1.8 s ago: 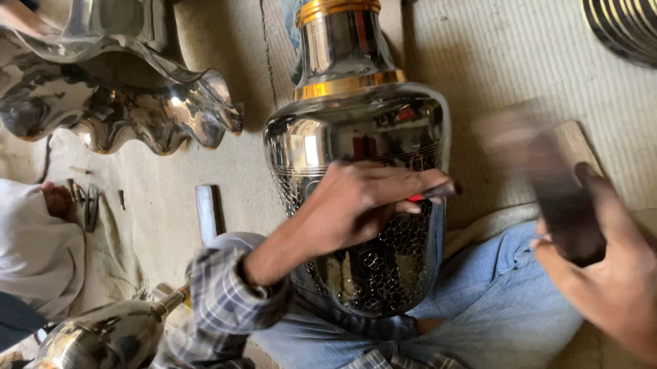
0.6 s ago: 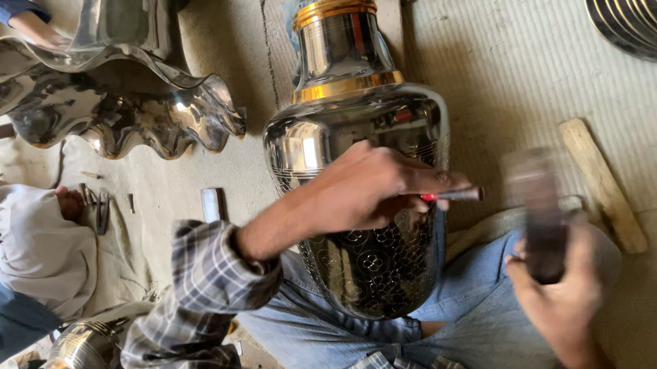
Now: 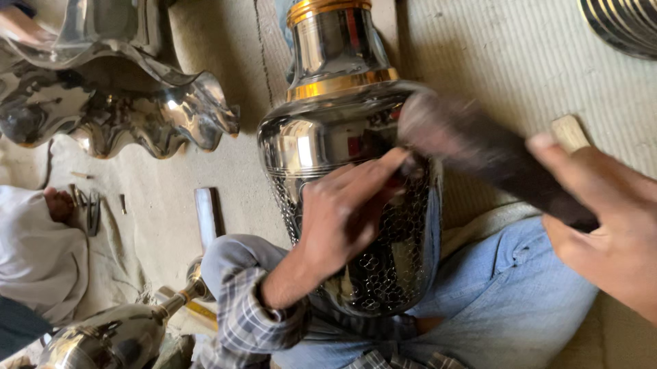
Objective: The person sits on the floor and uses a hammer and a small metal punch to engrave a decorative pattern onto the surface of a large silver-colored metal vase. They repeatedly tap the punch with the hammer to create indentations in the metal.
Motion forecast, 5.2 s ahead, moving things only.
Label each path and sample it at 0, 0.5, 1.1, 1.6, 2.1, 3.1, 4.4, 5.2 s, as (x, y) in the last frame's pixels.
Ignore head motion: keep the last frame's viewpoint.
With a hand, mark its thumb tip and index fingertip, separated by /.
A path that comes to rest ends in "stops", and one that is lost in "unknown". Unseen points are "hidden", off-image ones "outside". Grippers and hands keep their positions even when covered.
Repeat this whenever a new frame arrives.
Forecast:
dark wooden mallet stick: (493, 156) (465, 161) (460, 181) (552, 154) (537, 212) (533, 134) (626, 171) (602, 300)
small metal punch with red band: (406, 169) (332, 194) (378, 188) (418, 182) (459, 192) (399, 164) (372, 148) (438, 185)
left hand: (381, 181)/(401, 153) (365, 198)/(335, 183) (365, 203)/(358, 192) (390, 197)/(424, 166) (422, 200)/(479, 180) (389, 171)/(396, 143) (382, 167)/(375, 126) (402, 185)/(453, 165)
right hand: (544, 207)/(546, 148) (568, 187)/(548, 185) (572, 180)/(482, 169) (570, 212)/(595, 131) (502, 260)/(544, 214) (558, 195)/(570, 117) (540, 276)/(536, 235) (546, 268)/(577, 277)

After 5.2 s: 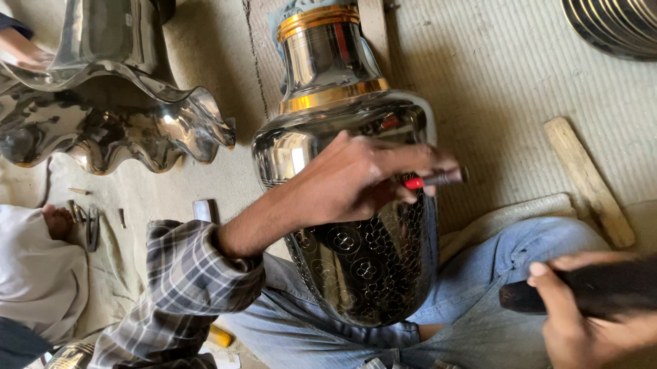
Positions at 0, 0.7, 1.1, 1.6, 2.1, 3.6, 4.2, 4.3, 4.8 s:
dark wooden mallet stick: (601, 287) (523, 266) (565, 285) (581, 207) (520, 107) outside outside outside outside
small metal punch with red band: (431, 180) (437, 231) (444, 215) (450, 186) (389, 113) outside outside outside (316, 56)
left hand: (397, 183)/(444, 160) (409, 231)/(451, 232) (419, 227)/(469, 216) (396, 190)/(464, 173) (382, 128)/(379, 81) (345, 8)/outside outside outside (341, 84)/(301, 4)
right hand: (544, 258)/(575, 265) (481, 271)/(545, 257) (494, 272)/(605, 278) (505, 250)/(563, 228) (603, 147)/(585, 85) outside outside outside outside

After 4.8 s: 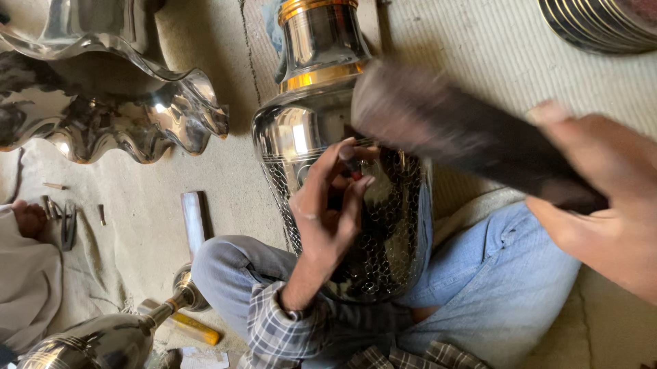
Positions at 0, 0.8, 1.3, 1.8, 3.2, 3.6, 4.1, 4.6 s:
dark wooden mallet stick: (474, 135) (401, 164) (408, 169) (477, 146) (570, 248) (532, 230) (492, 229) (489, 223)
small metal punch with red band: (352, 164) hidden hidden (384, 167) (424, 172) (429, 191) (435, 170) (432, 190)
left hand: (364, 175)/(347, 142) (350, 191)/(315, 179) (358, 206)/(309, 191) (382, 174)/(383, 143) (393, 181)/(435, 155) (403, 195)/(451, 180) (406, 181)/(452, 154) (402, 204)/(449, 183)
right hand: (529, 188)/(546, 112) (527, 160)/(407, 140) (526, 164)/(419, 141) (530, 201)/(505, 131) (505, 260)/(585, 248) (471, 259)/(526, 238) (460, 267)/(512, 233) (472, 268)/(519, 229)

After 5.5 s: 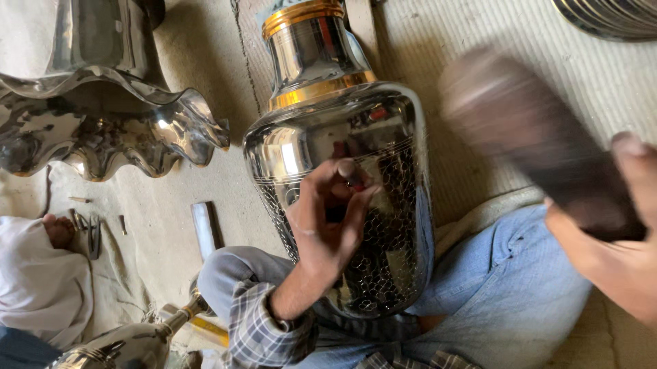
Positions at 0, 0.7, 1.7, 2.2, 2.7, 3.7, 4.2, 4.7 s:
dark wooden mallet stick: (544, 146) (486, 168) (506, 146) (515, 217) (556, 251) (546, 275) (496, 235) (533, 205)
small metal punch with red band: (350, 176) (389, 181) (401, 177) (443, 204) (446, 226) (447, 231) (443, 211) (435, 193)
left hand: (370, 185)/(347, 164) (389, 182)/(390, 175) (394, 184)/(399, 167) (416, 213)/(448, 193) (413, 236)/(462, 222) (424, 245)/(468, 234) (410, 214)/(453, 199) (395, 199)/(437, 178)
right hand: (595, 185)/(613, 149) (558, 200)/(532, 142) (552, 217)/(535, 149) (498, 272)/(525, 230) (485, 282)/(575, 246) (461, 282)/(552, 272) (483, 277)/(530, 243) (504, 259)/(533, 231)

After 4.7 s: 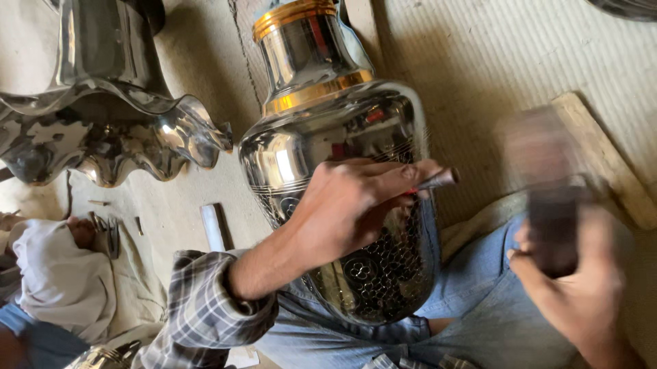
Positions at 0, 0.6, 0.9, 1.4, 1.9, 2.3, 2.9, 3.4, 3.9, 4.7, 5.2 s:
dark wooden mallet stick: (547, 192) (628, 122) (488, 181) (598, 176) (535, 123) (560, 169) (554, 193) (548, 220) (564, 228) (573, 155) (533, 110)
small metal punch with red band: (431, 183) (368, 175) (357, 177) (365, 158) (388, 162) (428, 166) (436, 178) (447, 191) (442, 197) (405, 163) (386, 163)
left hand: (391, 191)/(432, 167) (374, 185)/(360, 172) (365, 181)/(355, 162) (378, 177)/(361, 143) (386, 170)/(383, 137) (394, 175)/(429, 145) (410, 201)/(447, 168) (420, 204)/(466, 179) (404, 205)/(462, 188) (379, 164)/(412, 144) (377, 180)/(380, 138)
right hand: (517, 251)/(548, 220) (563, 211)/(591, 155) (557, 216)/(562, 172) (549, 239)/(592, 212) (572, 186)/(594, 104) (529, 238)/(566, 177) (517, 250)/(549, 213) (496, 254)/(560, 212) (495, 259)/(554, 242) (536, 226)/(562, 203) (537, 191)/(520, 129)

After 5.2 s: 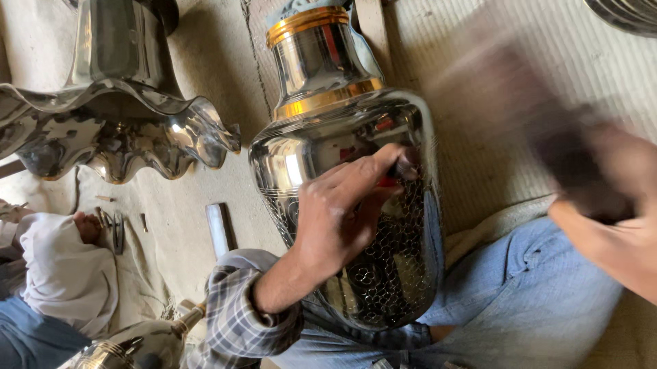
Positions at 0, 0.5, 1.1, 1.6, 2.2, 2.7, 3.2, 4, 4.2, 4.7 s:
dark wooden mallet stick: (544, 125) (530, 111) (449, 156) (506, 138) (520, 196) (558, 222) (512, 218) (523, 143) (508, 135) (466, 149)
small metal punch with red band: (397, 173) (368, 174) (386, 165) (402, 158) (435, 179) (449, 196) (444, 194) (404, 162) (358, 167) hidden
left hand: (387, 189)/(394, 149) (377, 187)/(361, 162) (368, 178)/(351, 168) (398, 173)/(401, 136) (397, 191)/(416, 187) (417, 206)/(468, 185) (411, 192)/(462, 184) (385, 179)/(402, 142) (367, 166)/(359, 149) (372, 175)/(360, 176)
right hand: (546, 205)/(531, 144) (557, 187)/(528, 134) (552, 170)/(489, 126) (555, 194)/(545, 111) (523, 250)/(546, 210) (496, 260)/(544, 230) (497, 259)/(545, 224) (551, 208)/(551, 148) (555, 191)/(558, 120) (570, 183)/(519, 135)

